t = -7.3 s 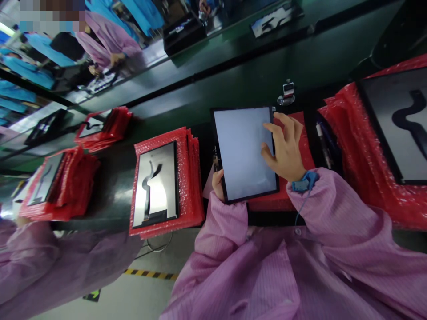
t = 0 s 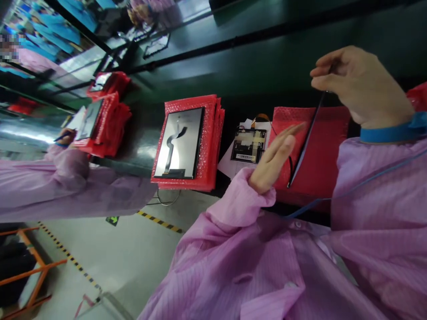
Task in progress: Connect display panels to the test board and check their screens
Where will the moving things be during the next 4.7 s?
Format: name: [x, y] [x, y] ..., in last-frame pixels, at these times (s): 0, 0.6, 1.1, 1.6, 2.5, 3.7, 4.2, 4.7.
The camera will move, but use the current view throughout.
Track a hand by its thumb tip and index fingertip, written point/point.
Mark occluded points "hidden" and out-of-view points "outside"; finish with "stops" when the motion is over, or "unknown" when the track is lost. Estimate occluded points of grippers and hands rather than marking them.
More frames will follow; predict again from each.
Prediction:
display panel with flex cable: [309, 133] [309, 137] [344, 152] [306, 152] [305, 147] [300, 153] [299, 151] [330, 145]
red bubble-wrap sleeve: [314, 156] [314, 156] [314, 156] [314, 156] [314, 156] [314, 156] [303, 200] [280, 129]
left hand: [288, 138]/[301, 130] [250, 161]/[260, 152] [271, 173]/[275, 160] [263, 165]/[268, 164] [266, 144]/[265, 147] [262, 151]/[249, 129] [283, 183]/[274, 154] [282, 165]/[263, 140]
right hand: [309, 82]/[310, 68] [312, 84]/[314, 68] [369, 122]/[371, 119] [325, 127]/[327, 131] [273, 148]/[272, 150] [328, 114]/[329, 110] [342, 110]/[334, 111] outside

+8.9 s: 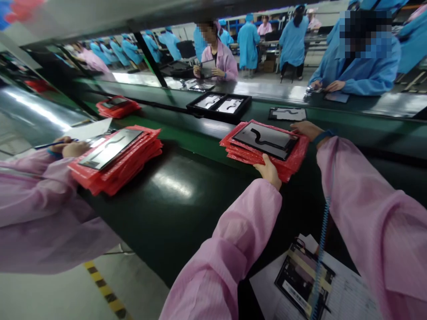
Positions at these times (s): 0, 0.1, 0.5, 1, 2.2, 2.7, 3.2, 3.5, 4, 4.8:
display panel with flex cable: [264, 139] [266, 140] [276, 151] [309, 185] stops
stack of panels in red sleeves: [264, 149] [265, 151] [272, 159] [290, 184] stops

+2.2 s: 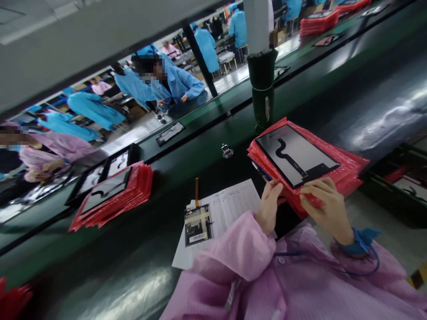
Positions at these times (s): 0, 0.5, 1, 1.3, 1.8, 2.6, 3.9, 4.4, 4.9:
display panel with flex cable: [296, 155] [268, 177] [241, 198] stops
red bubble-wrap sleeve: [314, 185] [279, 220] [253, 237] [255, 233] stops
blue pen: hidden hidden [258, 172] [259, 172] [260, 173] [259, 173] [286, 203] [262, 209] [258, 213]
left hand: [281, 184]/[282, 183] [255, 192]/[252, 189] [228, 221]/[229, 216] [232, 225]/[221, 213] [233, 230]/[230, 222] [233, 230]/[231, 222] [230, 243]/[237, 242] [242, 230]/[242, 232] [242, 229]/[243, 233]
right hand: [300, 193]/[298, 196] [316, 199]/[325, 183] [268, 214]/[265, 202] [266, 192]/[263, 182] [260, 183]/[258, 175] [266, 180]/[263, 178] [273, 196]/[268, 203] [246, 207]/[256, 216] [243, 212]/[255, 219]

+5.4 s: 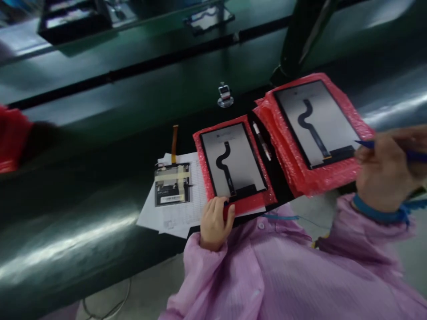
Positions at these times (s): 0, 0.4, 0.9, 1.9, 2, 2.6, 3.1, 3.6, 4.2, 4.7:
blue pen: [397, 152] [387, 135] outside [284, 220] [281, 219] [273, 174] [269, 174] [282, 157] [264, 142] hidden
white paper sheets: [177, 206] [177, 206] [177, 206] [177, 206] [177, 206] [177, 206] [182, 206] [184, 205] [184, 205] [188, 211]
left hand: [231, 205]/[230, 203] [226, 205]/[230, 204] [223, 217]/[231, 209] [263, 239]/[262, 216] [257, 239]/[252, 207] [215, 199]/[212, 186] [201, 220]/[186, 210] [210, 213]/[194, 203] [210, 213]/[198, 201] [174, 180]/[172, 171]
right hand: [372, 135]/[379, 145] [337, 132]/[351, 147] [394, 149]/[385, 168] [251, 216]/[237, 223] [256, 209]/[245, 215] [266, 177]/[266, 164] [266, 175]/[268, 179] [270, 162]/[272, 168] [262, 152]/[257, 131] [234, 137]/[230, 128]

